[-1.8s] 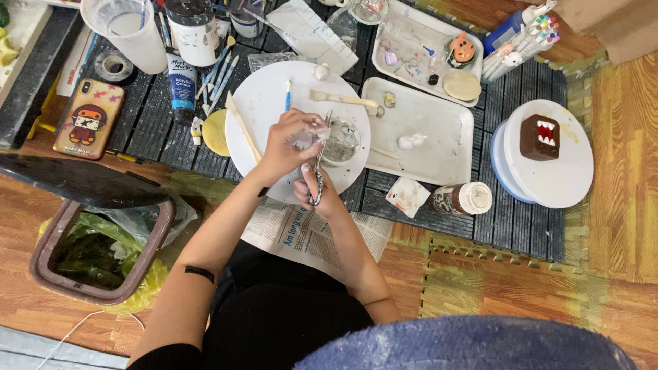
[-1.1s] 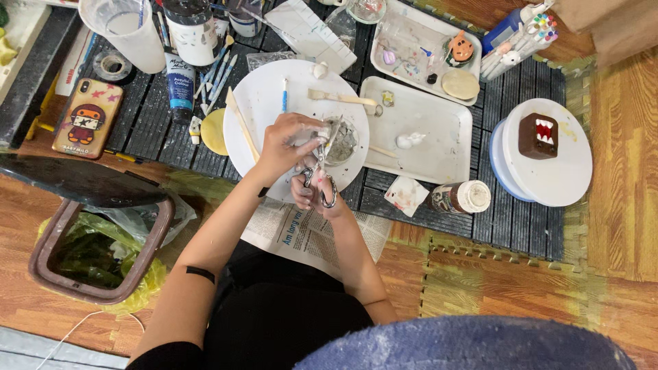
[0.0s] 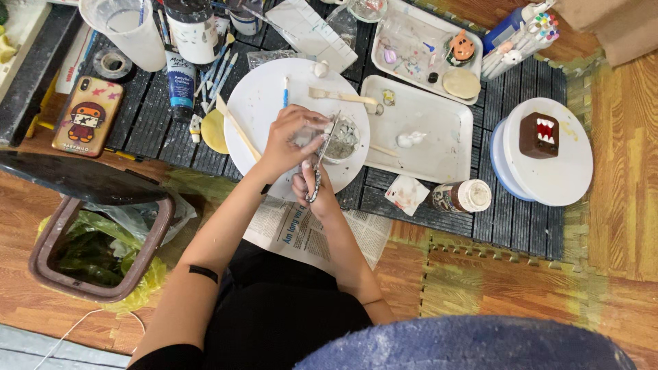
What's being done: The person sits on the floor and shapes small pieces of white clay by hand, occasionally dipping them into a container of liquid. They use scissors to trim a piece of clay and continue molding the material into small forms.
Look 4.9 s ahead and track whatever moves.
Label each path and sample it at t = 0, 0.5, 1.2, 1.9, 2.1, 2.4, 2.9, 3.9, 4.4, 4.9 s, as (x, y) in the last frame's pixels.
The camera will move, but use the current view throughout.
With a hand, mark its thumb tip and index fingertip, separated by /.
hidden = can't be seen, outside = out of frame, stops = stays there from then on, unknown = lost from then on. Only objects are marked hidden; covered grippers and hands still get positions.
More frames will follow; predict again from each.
right hand: (306, 162)/(297, 156) (320, 168)/(295, 155) (304, 167)/(299, 168) (304, 163)/(300, 165) (310, 162)/(301, 170) (314, 165)/(299, 172) (306, 160)/(305, 170) (306, 161)/(298, 170) (303, 158)/(296, 162) (294, 176)/(297, 167)

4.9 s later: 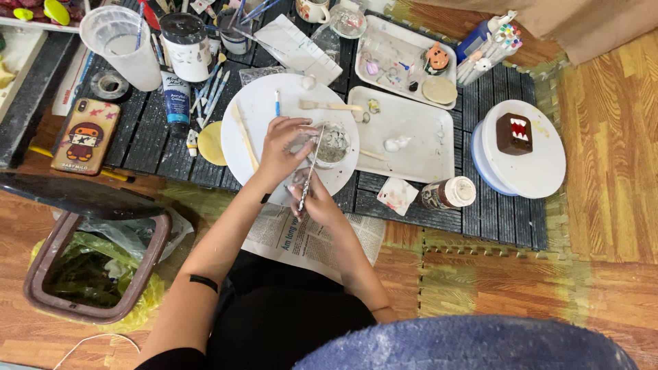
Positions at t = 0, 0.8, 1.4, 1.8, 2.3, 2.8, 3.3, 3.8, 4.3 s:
metal scissors: (311, 172) (376, 184) (415, 162) (404, 176) (401, 177) (395, 176) (394, 169) (374, 192) (374, 192)
paint-stained white tissue: (397, 195) (397, 195) (397, 195) (420, 176) (430, 175) (429, 175) (438, 174) (425, 183) (425, 183)
left hand: (310, 144)/(313, 131) (352, 188)/(360, 172) (403, 170)/(406, 162) (391, 182)/(393, 177) (392, 187)/(391, 178) (386, 189)/(389, 174) (392, 200)/(404, 179) (360, 172)/(366, 163) (343, 173)/(348, 169)
right hand: (291, 187)/(294, 179) (348, 205)/(366, 171) (444, 200)/(450, 182) (418, 182)/(418, 176) (408, 186)/(419, 178) (408, 192)/(416, 191) (423, 179)/(427, 171) (420, 136)/(421, 137) (456, 130)/(463, 130)

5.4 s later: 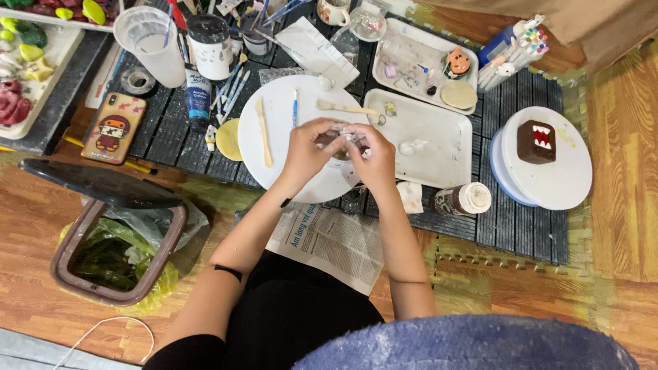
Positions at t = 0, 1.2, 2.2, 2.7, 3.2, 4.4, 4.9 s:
small piece of white clay: (347, 135) (352, 137) (381, 142) (363, 142) (400, 140) (352, 110) (362, 114)
left hand: (343, 140)/(345, 125) (340, 139)/(342, 124) (294, 123)/(297, 113) (302, 127)/(301, 121) (302, 124)/(316, 100) (357, 131)/(352, 102) (362, 112)/(355, 118)
right hand: (347, 142)/(352, 128) (362, 142)/(364, 127) (382, 140)/(380, 136) (360, 144)/(358, 129) (412, 139)/(414, 111) (357, 102)/(357, 114) (368, 108)/(357, 122)

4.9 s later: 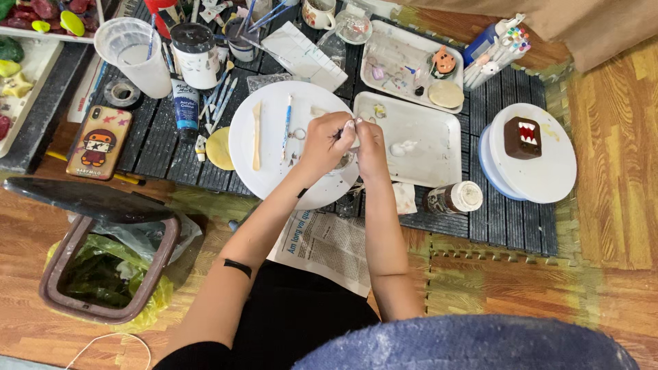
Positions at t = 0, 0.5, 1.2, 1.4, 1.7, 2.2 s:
small piece of white clay: (354, 126) (357, 142) (347, 130) (347, 131) (351, 137) (345, 141)
left hand: (353, 125)/(346, 131) (354, 125)/(352, 132) (300, 114)/(292, 128) (309, 129)/(301, 133) (296, 130)/(292, 138) (299, 128)/(292, 136)
right hand: (360, 120)/(349, 134) (373, 115)/(364, 119) (346, 130)/(346, 122) (347, 131)/(346, 125) (353, 139)/(347, 133) (343, 148)/(339, 134)

